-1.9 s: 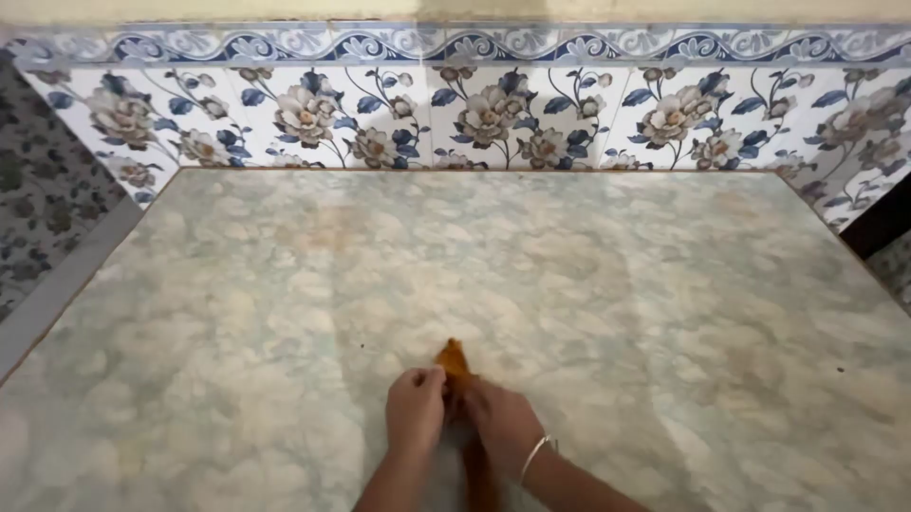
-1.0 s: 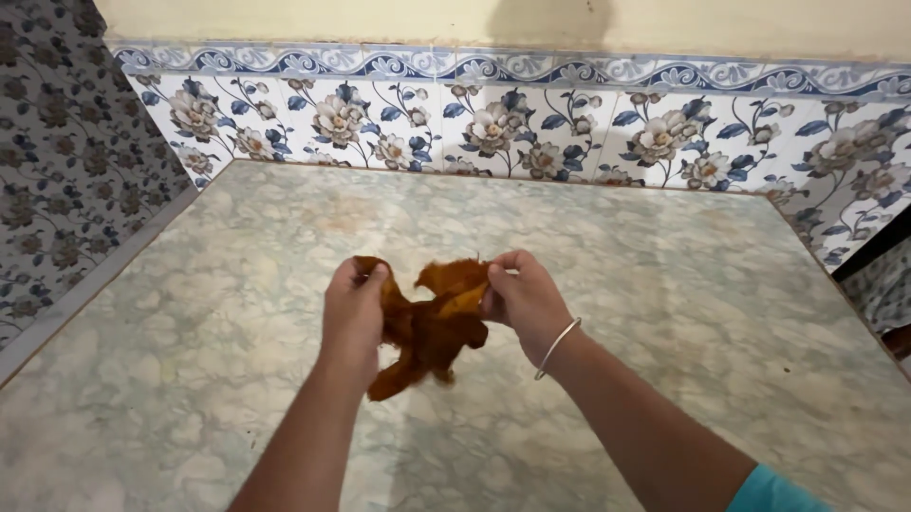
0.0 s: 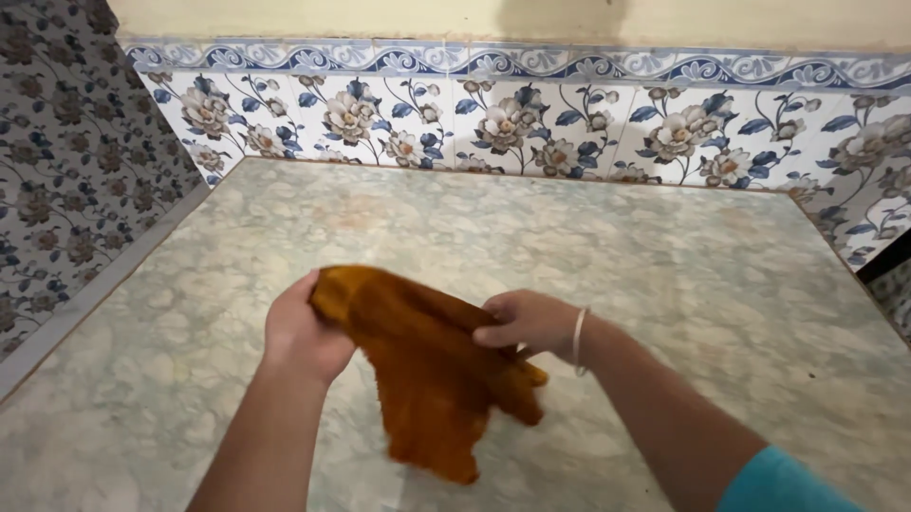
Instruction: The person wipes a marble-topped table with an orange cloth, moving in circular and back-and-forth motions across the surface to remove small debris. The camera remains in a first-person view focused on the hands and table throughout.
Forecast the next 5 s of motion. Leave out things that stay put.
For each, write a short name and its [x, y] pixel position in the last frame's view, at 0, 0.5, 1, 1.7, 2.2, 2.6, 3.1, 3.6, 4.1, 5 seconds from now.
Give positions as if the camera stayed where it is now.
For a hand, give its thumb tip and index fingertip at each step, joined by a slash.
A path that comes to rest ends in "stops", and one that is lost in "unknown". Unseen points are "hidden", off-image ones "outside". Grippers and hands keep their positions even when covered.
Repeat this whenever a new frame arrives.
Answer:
orange cloth: [427, 363] [453, 313] [458, 292] [498, 339] [407, 333] [417, 340] [502, 329] [366, 360] [609, 336] [557, 374]
left hand: [318, 274]/[349, 262] [353, 259]/[362, 264] [395, 249]/[402, 258] [354, 372]/[322, 370] [342, 424]/[321, 409] [350, 426]/[324, 401] [354, 426]/[328, 402] [343, 424]/[336, 411] [340, 423]/[318, 398] [453, 411]/[448, 365]
right hand: [476, 343]/[475, 337] [557, 242]/[564, 241] [572, 250]/[580, 255] [510, 313]/[547, 325] [370, 344]/[403, 313] [409, 360]/[412, 323] [478, 320]/[499, 305] [355, 410]/[343, 377] [591, 348]/[595, 336] [539, 398]/[536, 369]

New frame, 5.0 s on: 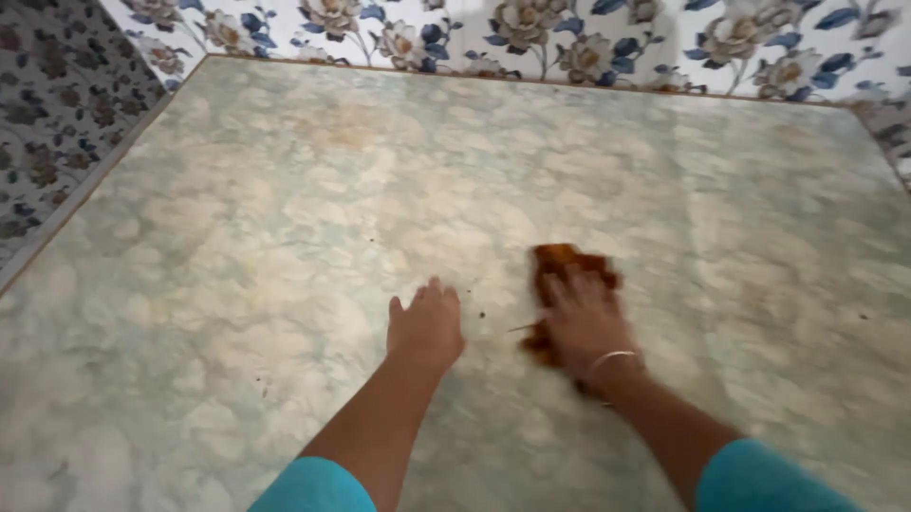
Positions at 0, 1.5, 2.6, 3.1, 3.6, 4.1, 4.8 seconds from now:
orange cloth: [572, 299] [298, 349] [353, 283] [404, 253] [697, 312] [360, 315] [528, 318]
left hand: [456, 339]/[449, 289] [246, 437]/[227, 406] [174, 346]/[157, 326] [313, 272]/[324, 265] [314, 257]/[322, 243] [307, 305]/[314, 285] [288, 294]/[294, 259]
right hand: [551, 325]/[547, 293] [272, 398]/[268, 346] [324, 301]/[331, 259] [360, 272]/[383, 225] [656, 319]/[657, 294] [322, 345]/[348, 301] [461, 324]/[512, 290]

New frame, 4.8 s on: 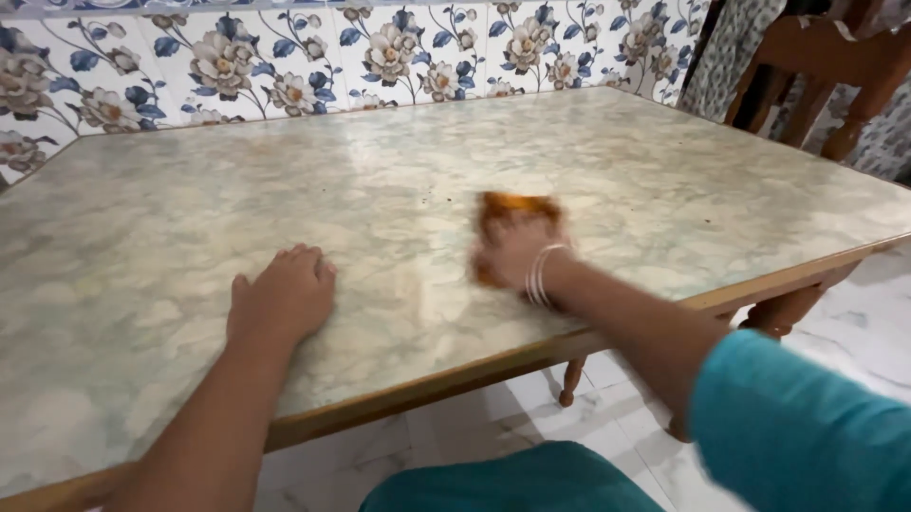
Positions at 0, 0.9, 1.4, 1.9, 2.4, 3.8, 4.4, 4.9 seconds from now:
orange cloth: [518, 230] [481, 253] [550, 255] [480, 276] [601, 223] [405, 209] [407, 191] [501, 173]
left hand: [324, 268]/[313, 253] [317, 270]/[313, 263] [322, 271]/[315, 258] [322, 269]/[315, 262] [327, 272]/[315, 260] [347, 219]/[319, 204] [361, 234]/[341, 224] [360, 235]/[349, 229]
right hand: [473, 252]/[496, 226] [430, 283]/[456, 248] [529, 298]/[534, 296] [434, 316]/[452, 267] [585, 238]/[571, 228] [388, 221]/[385, 203] [386, 206]/[387, 187] [469, 175]/[483, 160]

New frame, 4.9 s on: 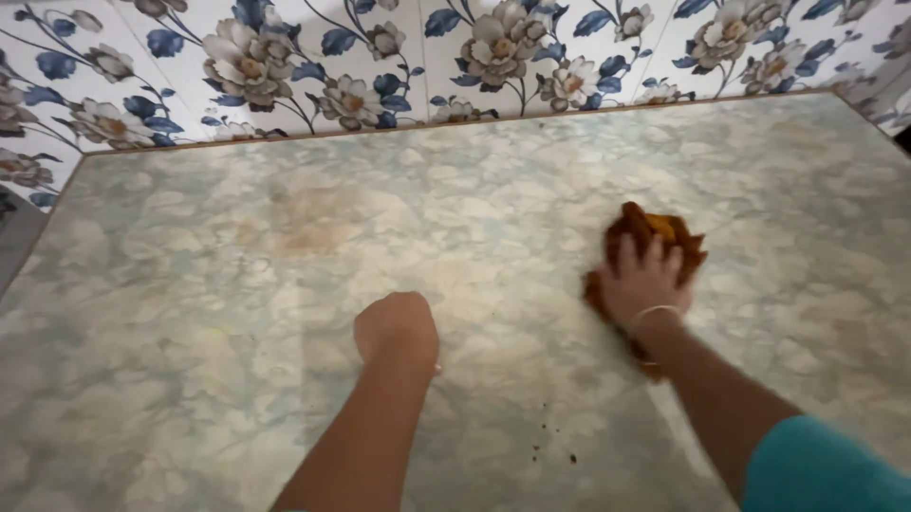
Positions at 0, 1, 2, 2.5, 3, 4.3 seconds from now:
orange cloth: [645, 270] [665, 417] [841, 358] [839, 369] outside [907, 301]
left hand: [426, 367]/[412, 350] [528, 361]/[517, 341] [713, 404]/[663, 344] [739, 419]/[686, 376] [733, 419]/[691, 381] [747, 412]/[699, 373]
right hand: [595, 265]/[621, 233] [627, 455]/[648, 397] [828, 399]/[805, 374] [804, 409]/[803, 353] outside [845, 329]/[858, 285]

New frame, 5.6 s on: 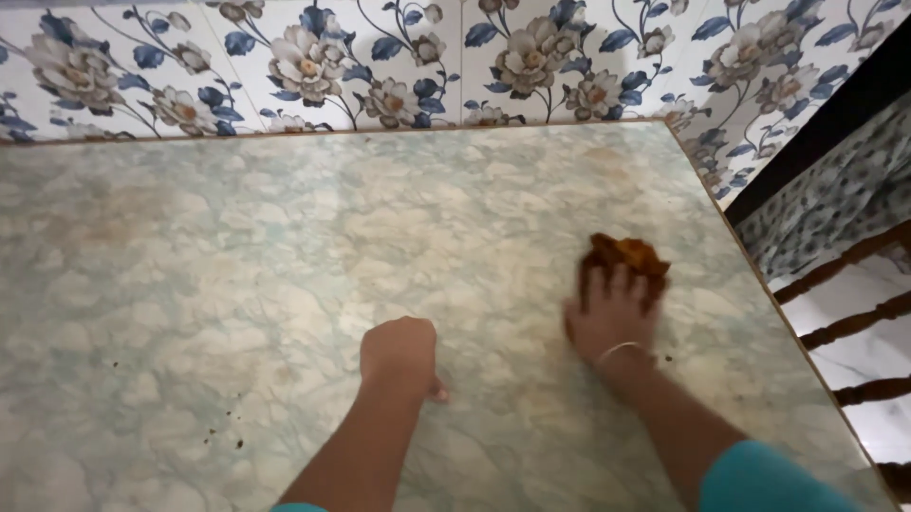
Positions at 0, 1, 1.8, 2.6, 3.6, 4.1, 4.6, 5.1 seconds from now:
orange cloth: [621, 282] [457, 259] [463, 177] [698, 234] [571, 177] [372, 180] [386, 234] [404, 179]
left hand: [438, 403]/[414, 373] [367, 318]/[359, 291] [380, 306]/[383, 213] [379, 278]/[377, 217] [395, 262]/[365, 224] [365, 223]/[355, 210] [370, 226]/[345, 211] [398, 245]/[375, 219]
right hand: [568, 303]/[596, 270] [464, 304]/[441, 260] [454, 205]/[449, 180] [653, 222]/[694, 208] [532, 186]/[551, 164] [354, 211]/[347, 185] [364, 280]/[359, 246] [382, 200]/[383, 177]

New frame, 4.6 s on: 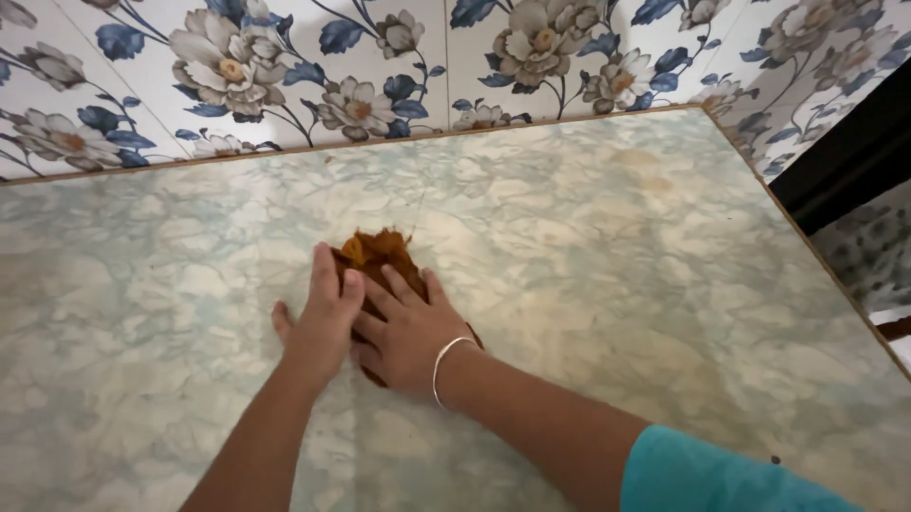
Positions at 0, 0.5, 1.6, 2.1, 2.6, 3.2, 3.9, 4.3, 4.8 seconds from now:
orange cloth: [382, 282] [396, 196] [708, 250] [474, 292] [792, 284] [610, 376] outside [658, 499] [788, 484]
left hand: [358, 274]/[320, 247] [400, 295]/[363, 256] [412, 299]/[369, 255] [415, 299]/[372, 256] [416, 299]/[372, 253] [540, 371]/[498, 315] [547, 409]/[499, 347] [553, 487]/[489, 429] outside/[437, 458]
right hand: [359, 353]/[346, 301] [369, 230]/[366, 194] [644, 253]/[683, 224] [437, 356]/[441, 296] [739, 277]/[767, 245] [560, 459]/[571, 378] [892, 463]/outside outside/[635, 498] outside/[759, 454]

